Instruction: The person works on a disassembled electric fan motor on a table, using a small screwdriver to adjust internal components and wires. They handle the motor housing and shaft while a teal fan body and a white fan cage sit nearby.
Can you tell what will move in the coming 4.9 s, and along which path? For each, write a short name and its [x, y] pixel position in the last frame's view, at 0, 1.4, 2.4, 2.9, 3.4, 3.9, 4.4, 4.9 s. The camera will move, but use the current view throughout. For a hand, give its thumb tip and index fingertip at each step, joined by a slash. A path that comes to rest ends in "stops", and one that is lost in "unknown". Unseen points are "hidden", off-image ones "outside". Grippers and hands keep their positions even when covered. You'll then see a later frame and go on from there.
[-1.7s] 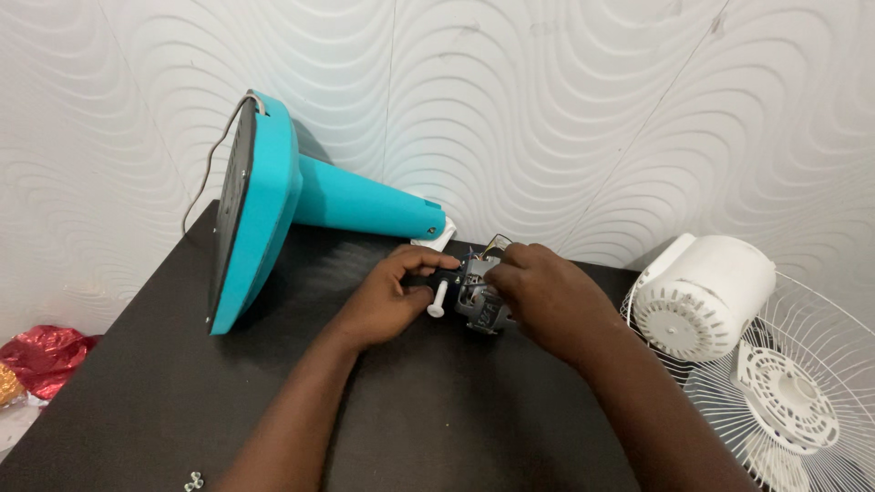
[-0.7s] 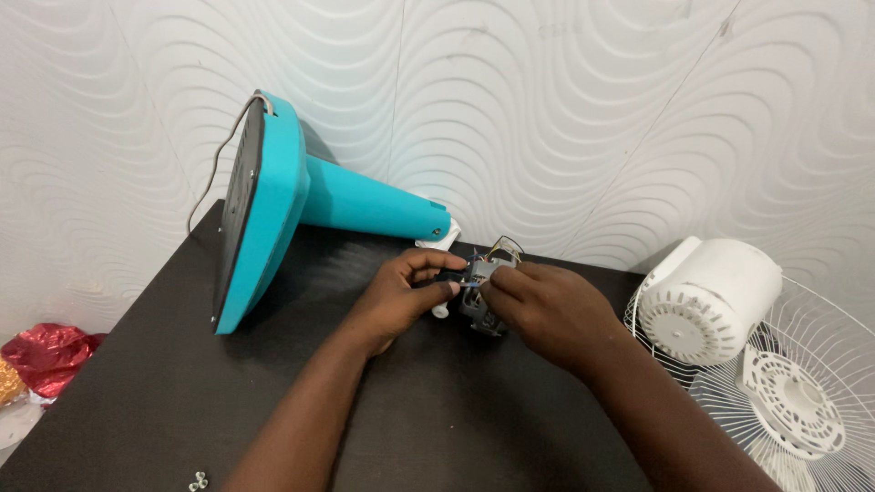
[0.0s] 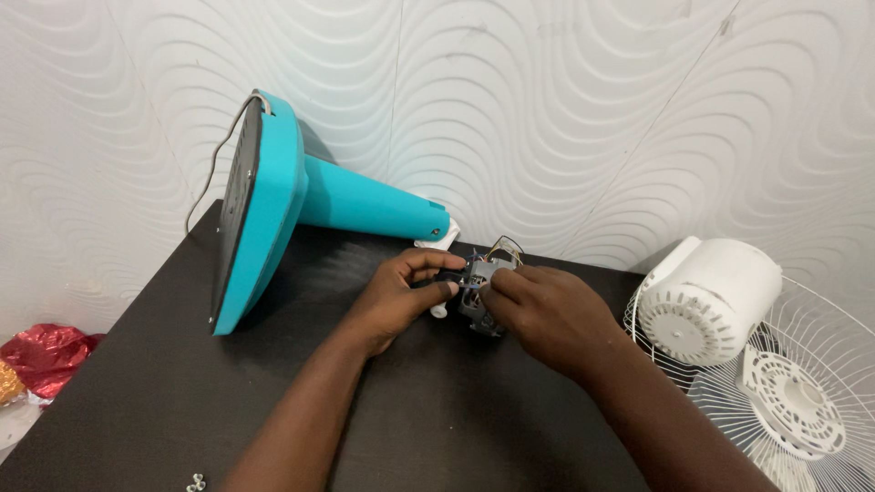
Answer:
small blue screwdriver: [469, 286] hidden [485, 271] [472, 274] [460, 277] [457, 281] [484, 271] [512, 260]
left hand: [456, 290]/[462, 264] [461, 290]/[467, 263] [457, 282]/[462, 267] [460, 278]/[445, 295] [453, 250]/[440, 257] [448, 250]/[445, 247] [455, 252]/[448, 250] [459, 287]/[449, 277]
right hand: [504, 311]/[490, 295] [491, 289]/[493, 283] [493, 289]/[500, 284] [458, 300]/[467, 303] [458, 307]/[480, 265] [451, 306]/[481, 259] [451, 300]/[479, 265] [515, 273]/[510, 259]

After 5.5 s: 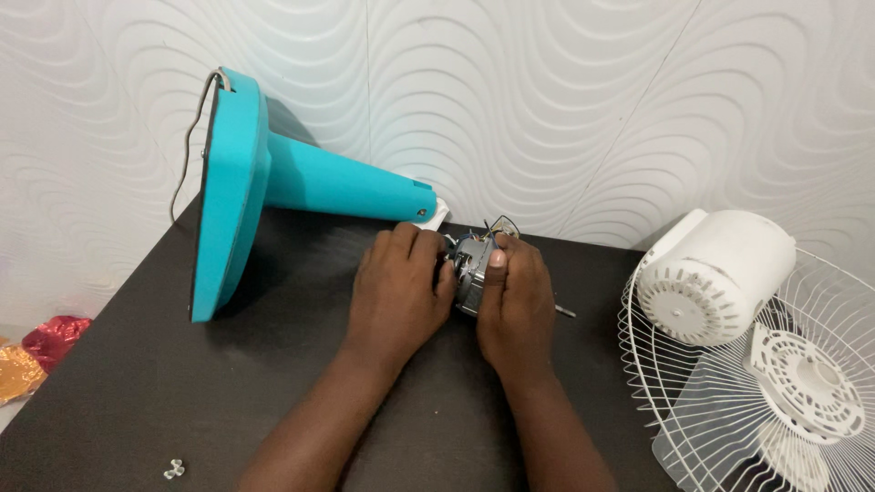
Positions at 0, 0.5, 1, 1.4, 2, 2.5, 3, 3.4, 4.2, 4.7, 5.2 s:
gray metal fan motor: [481, 275] [480, 274] [479, 274] [480, 274] [476, 276] [466, 273] [458, 275] stops
small blue screwdriver: hidden hidden hidden hidden hidden hidden [358, 317] [383, 322] [371, 340] stops
black gearbox cover with white knob: hidden hidden hidden [432, 269] [428, 267] [418, 266] [404, 266] stops
left hand: [448, 266]/[437, 252] [449, 267]/[438, 256] [447, 267]/[437, 256] [450, 266]/[438, 255] [410, 243]/[407, 234] [326, 292]/[325, 279] [293, 353]/[291, 331] [297, 349]/[292, 333] [226, 379]/[213, 374] [210, 398]/[194, 396] [209, 397]/[196, 398]
right hand: [496, 252]/[496, 242] [496, 253]/[497, 244] [494, 254]/[496, 244] [496, 254]/[497, 246] [496, 255]/[494, 250] [478, 262]/[482, 253] [380, 322]/[380, 304] [393, 323]/[403, 299] [231, 373]/[231, 358] [219, 392]/[208, 378] [236, 390]/[203, 384]

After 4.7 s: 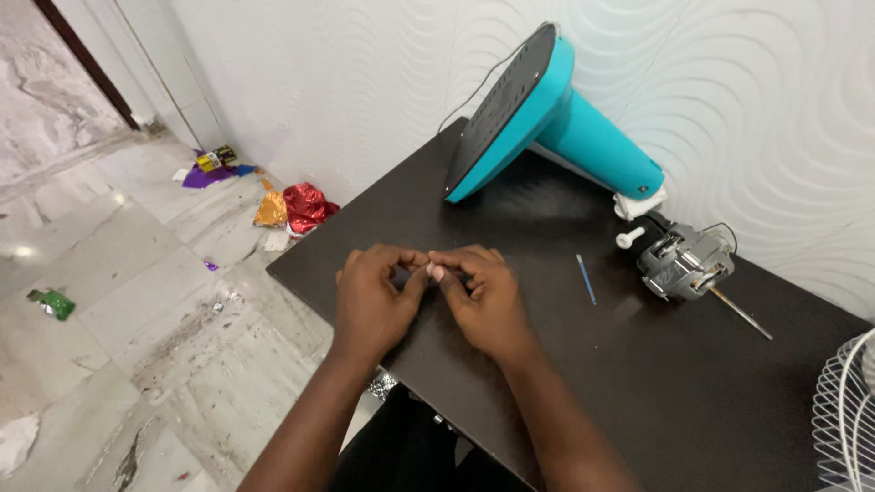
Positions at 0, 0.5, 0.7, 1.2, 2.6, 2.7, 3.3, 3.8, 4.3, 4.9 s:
small silver screw: hidden hidden [422, 268] hidden [443, 296] [443, 298] hidden hidden [466, 289] [465, 284]
left hand: [427, 274]/[419, 267] [425, 273]/[416, 270] [417, 274]/[409, 269] [402, 258]/[399, 251] stops
right hand: [436, 273]/[432, 260] [445, 278]/[428, 261] [444, 276]/[427, 260] [427, 287]/[423, 267] [437, 289]/[445, 285] [439, 294]/[446, 290] [450, 292]/[453, 288] [455, 294]/[456, 286] [472, 282]/[466, 276] [468, 298]/[465, 288]

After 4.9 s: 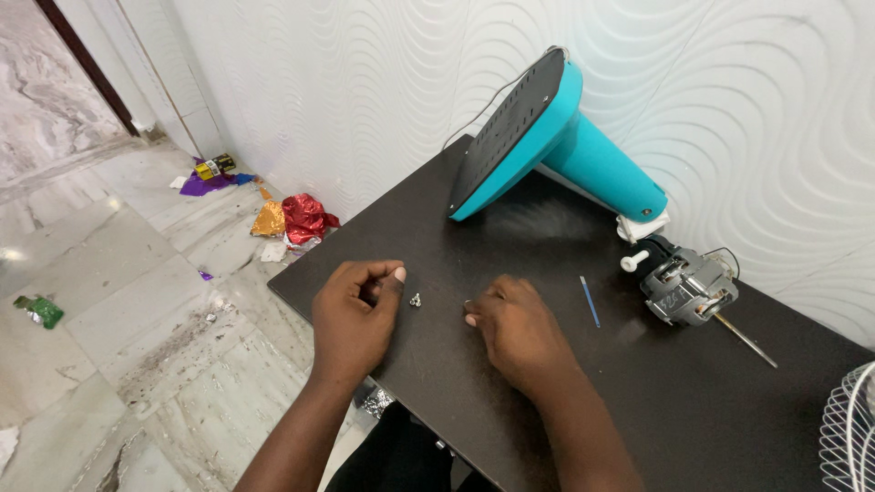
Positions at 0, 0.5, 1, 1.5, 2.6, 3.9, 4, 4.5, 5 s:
small silver screw: [466, 302] [455, 301] [443, 299] [431, 298] hidden hidden hidden hidden hidden
left hand: [400, 273]/[398, 267] [400, 275]/[399, 270] [399, 277]/[398, 268] [408, 278]/[404, 267] [419, 292]/[416, 273] [605, 269]/[606, 237] [628, 283]/[628, 238] [634, 280]/[620, 252] [637, 273]/[628, 259]
right hand: [469, 316]/[466, 306] [477, 323]/[469, 292] [468, 312]/[466, 300] [433, 296]/[445, 292] [429, 296]/[432, 286] [675, 260]/[686, 268] [707, 266]/[713, 276] [690, 278]/[705, 275] [661, 278]/[674, 269]

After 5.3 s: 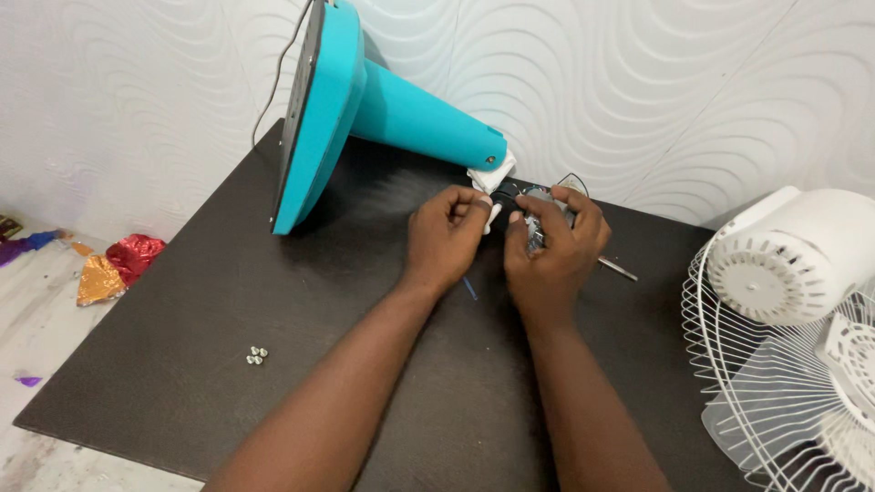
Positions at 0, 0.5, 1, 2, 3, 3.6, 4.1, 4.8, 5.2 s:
black gearbox cover with white knob: [499, 209] [506, 207] [502, 210] [483, 220] [493, 236] [424, 215] [387, 236] [319, 274] [294, 264]
left hand: [488, 203]/[486, 204] [487, 208]/[485, 226] [488, 210]/[480, 223] [463, 201]/[483, 209] [449, 169]/[438, 181] [393, 146]/[427, 185] [338, 197]/[369, 213] [307, 254]/[291, 282] [280, 237]/[281, 243]
right hand: [517, 220]/[521, 203] [506, 224]/[524, 198] [516, 220]/[523, 206] [510, 229]/[519, 194] [480, 227]/[482, 214] [441, 229]/[446, 217] [406, 240]/[402, 227] [352, 275]/[359, 268] [331, 276]/[335, 266]

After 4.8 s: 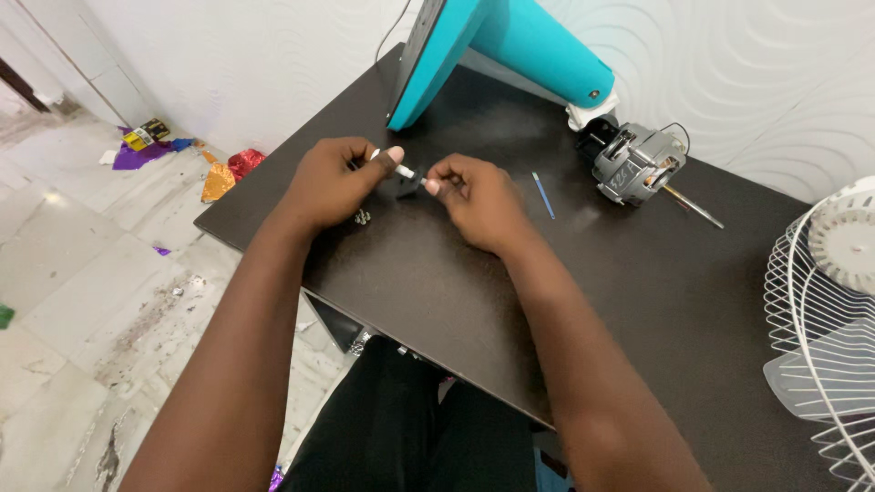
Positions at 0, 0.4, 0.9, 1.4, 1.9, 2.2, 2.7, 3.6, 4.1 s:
black gearbox cover with white knob: [405, 176] [386, 162] [332, 164] [317, 163] [316, 172] stops
left hand: [399, 154]/[379, 181] [379, 135]/[377, 145] [325, 145]/[302, 168] [333, 160]/[300, 130] [331, 143]/[306, 114] [506, 149]/[506, 127] [531, 161]/[527, 156] [535, 198]/[530, 191] [542, 196]/[534, 186]
right hand: [432, 187]/[438, 185] [413, 182]/[419, 175] [418, 179]/[423, 174] [417, 177]/[425, 167] [446, 173]/[447, 163] [522, 153]/[529, 151] [549, 183]/[565, 187] [556, 207]/[565, 208] [554, 214]/[568, 206]

